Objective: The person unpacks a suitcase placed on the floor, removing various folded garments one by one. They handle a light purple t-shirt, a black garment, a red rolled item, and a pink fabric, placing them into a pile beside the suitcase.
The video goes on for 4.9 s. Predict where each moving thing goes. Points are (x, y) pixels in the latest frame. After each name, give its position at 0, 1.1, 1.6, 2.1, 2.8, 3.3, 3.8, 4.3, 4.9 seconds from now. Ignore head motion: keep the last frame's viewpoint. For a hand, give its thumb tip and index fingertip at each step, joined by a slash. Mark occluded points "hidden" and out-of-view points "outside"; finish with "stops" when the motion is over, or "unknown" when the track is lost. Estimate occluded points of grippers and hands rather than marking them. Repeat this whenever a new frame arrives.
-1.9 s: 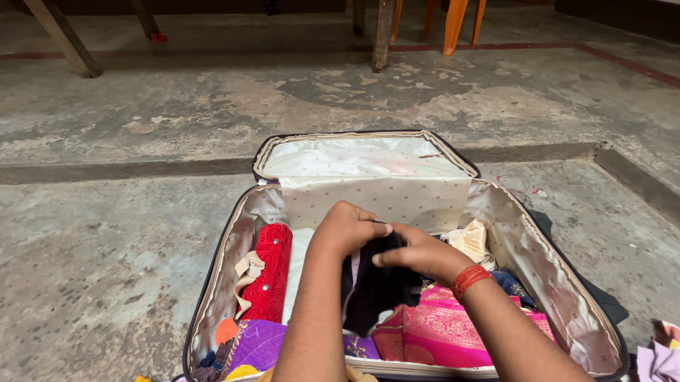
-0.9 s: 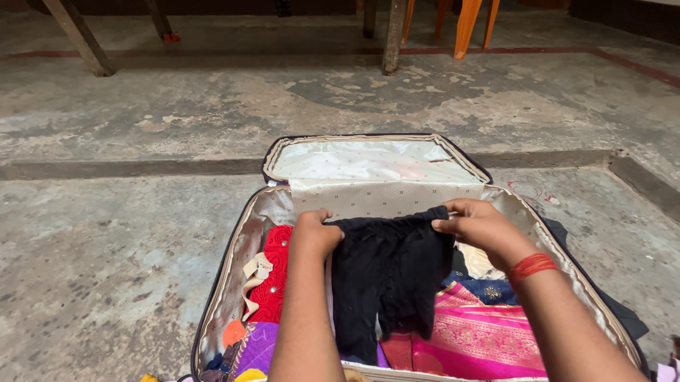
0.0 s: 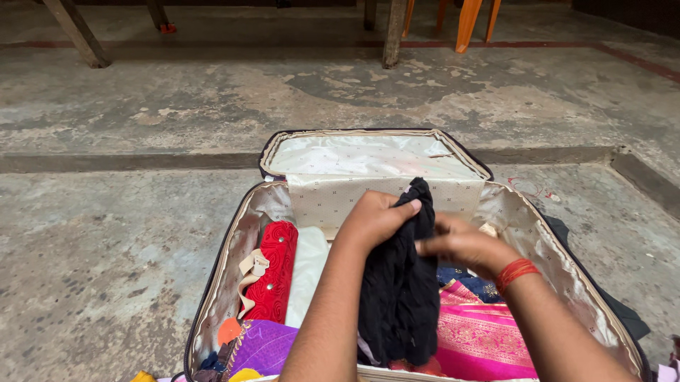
black shorts with lilac stripe: (401, 278) (411, 258) (407, 284) (385, 275) (409, 283) (418, 287) (416, 286) (380, 268) (258, 284)
left hand: (416, 205)/(408, 222) (407, 254)/(402, 259) (385, 253)/(378, 253) (386, 253)/(380, 241) (386, 259)/(382, 257) (415, 282)/(406, 253) (405, 255)/(403, 250) (354, 232)/(356, 225) (214, 262)/(213, 256)
right hand: (419, 247)/(412, 233) (426, 216)/(418, 221) (423, 228)/(413, 212) (414, 226)/(403, 218) (449, 240)/(440, 236) (448, 239)/(437, 234) (447, 237)/(434, 232) (398, 212)/(386, 209) (260, 215)/(251, 213)

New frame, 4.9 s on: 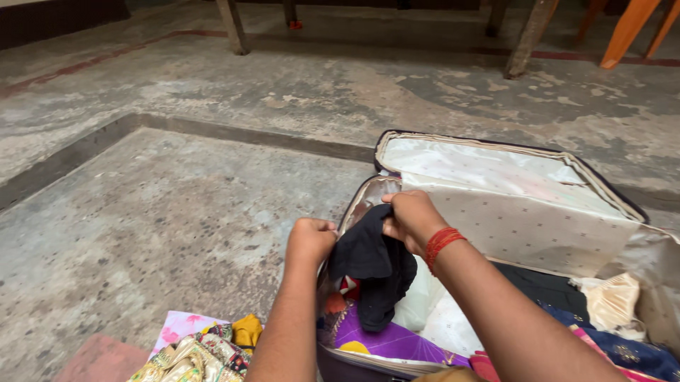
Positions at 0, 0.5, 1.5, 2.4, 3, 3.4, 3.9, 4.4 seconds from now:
black shorts with lilac stripe: (374, 263) (354, 270) (355, 264) (478, 269) (526, 284) (558, 272) (515, 313) (506, 280)
left hand: (334, 231)/(333, 226) (293, 241)/(292, 239) (317, 226)/(310, 247) (458, 209)/(464, 195) (516, 236)/(510, 217) (530, 298)/(519, 279) (490, 238)/(472, 215) (468, 224)/(458, 199)
right hand: (391, 200)/(381, 196) (365, 215)/(354, 209) (372, 205)/(358, 206) (540, 208)/(534, 212) (562, 245)/(549, 255) (621, 214)/(595, 215) (536, 258)/(515, 244) (548, 277)/(539, 273)

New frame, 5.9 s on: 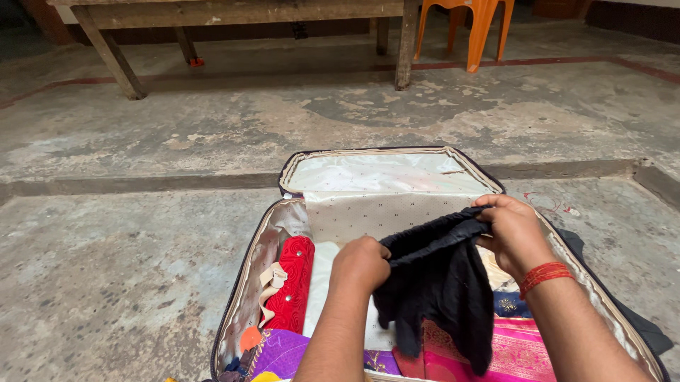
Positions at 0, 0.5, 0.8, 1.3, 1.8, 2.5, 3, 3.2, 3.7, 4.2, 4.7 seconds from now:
black shorts with lilac stripe: (438, 278) (422, 266) (401, 275) (422, 269) (422, 264) (406, 277) (410, 282) (417, 283) (421, 286) (406, 287) (405, 296)
left hand: (381, 263)/(388, 254) (375, 238)/(363, 228) (350, 230)/(346, 224) (372, 240)/(349, 206) (357, 225)/(352, 238) (410, 231)/(405, 239) (410, 240)/(411, 242) (420, 246)/(424, 240) (411, 255)/(386, 207) (396, 233)/(391, 221) (367, 223)/(352, 218)
right hand: (481, 215)/(476, 205) (471, 224)/(463, 216) (453, 255)/(437, 235) (481, 205)/(477, 217) (489, 203)/(484, 200) (416, 222)/(408, 223) (411, 238)/(406, 214) (419, 238)/(412, 216) (428, 241)/(412, 233) (427, 278)/(424, 277) (401, 280)/(397, 282)

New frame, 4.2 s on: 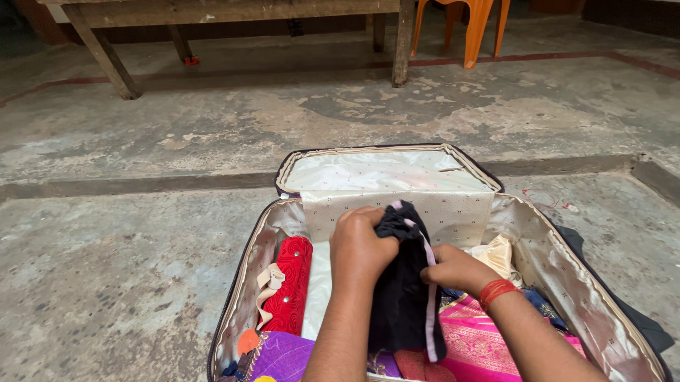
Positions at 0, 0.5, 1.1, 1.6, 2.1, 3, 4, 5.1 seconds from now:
black shorts with lilac stripe: (404, 286) (403, 295) (397, 283) (410, 289) (416, 265) (395, 278) (444, 265) (452, 229)
left hand: (393, 233)/(388, 221) (364, 223)/(349, 217) (368, 218)/(354, 215) (361, 226)/(323, 211) (382, 233)/(391, 246) (358, 226)/(352, 213) (415, 250)/(384, 245) (409, 197)/(430, 200)
right hand: (425, 277)/(422, 277) (399, 280)/(395, 282) (407, 278)/(405, 279) (410, 239)/(402, 249) (445, 213)/(430, 217) (433, 237)/(439, 219) (440, 208)/(441, 215) (481, 210)/(452, 215)

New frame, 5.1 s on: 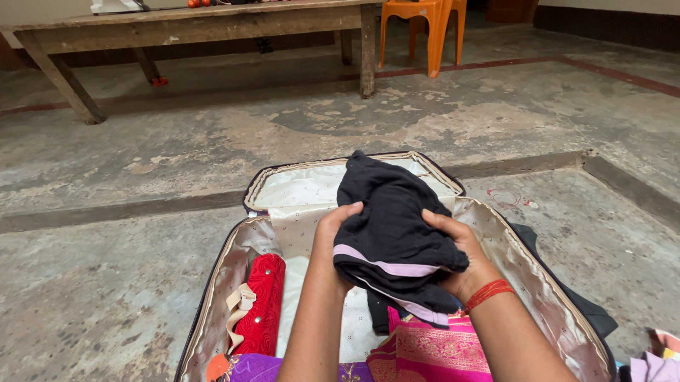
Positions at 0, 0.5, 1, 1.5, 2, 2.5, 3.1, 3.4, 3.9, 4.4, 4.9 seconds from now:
black shorts with lilac stripe: (395, 233) (457, 231) (563, 249) outside outside outside outside outside outside outside hidden
left hand: (357, 205)/(379, 207) (412, 239)/(417, 226) (511, 249)/(516, 244) (632, 269)/(616, 248) outside/(651, 304) outside/(640, 351) (648, 374)/(630, 336) (602, 327)/(583, 292) (499, 290)/(486, 260) (411, 276)/(403, 249) (354, 264)/(346, 242)
right hand: (426, 212)/(402, 219) (488, 207)/(473, 205) (608, 228)/(604, 206) outside outside outside (661, 343)/outside (603, 305)/(612, 285) (504, 274)/(508, 250) (413, 254)/(417, 233) (351, 251)/(347, 247)

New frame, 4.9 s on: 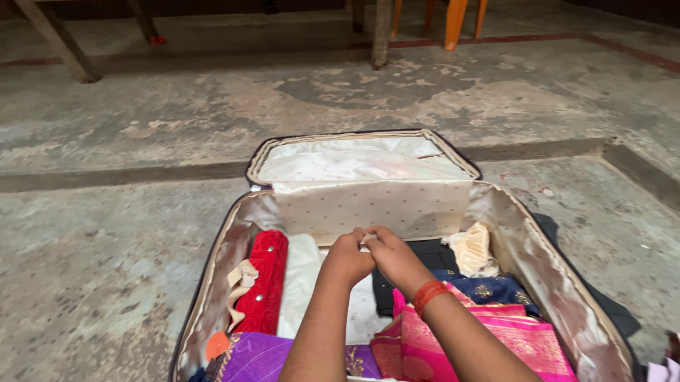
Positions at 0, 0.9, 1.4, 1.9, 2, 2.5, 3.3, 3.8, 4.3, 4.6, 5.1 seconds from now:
red patterned roll pouch: (262, 282) (262, 282) (262, 282) (272, 268) (272, 268) (273, 265) (276, 269) (277, 265) (286, 262) stops
left hand: (372, 252)/(364, 228) (339, 253)/(336, 249) (280, 298)/(276, 286) (276, 320)/(262, 310) (277, 317)/(256, 307) (269, 310)/(253, 297) (264, 304)/(256, 305) (265, 304)/(257, 304) (270, 294)/(260, 297) (289, 299)/(270, 296) (284, 315)/(267, 314)
right hand: (370, 239)/(365, 234) (329, 267)/(323, 262) (311, 278)/(314, 269) (286, 290)/(290, 290) (285, 294)/(288, 296) (273, 311)/(277, 317) (276, 297)/(283, 300) (284, 295)/(288, 302) (303, 278)/(302, 278) (308, 271)/(310, 266) (304, 298)/(302, 294)

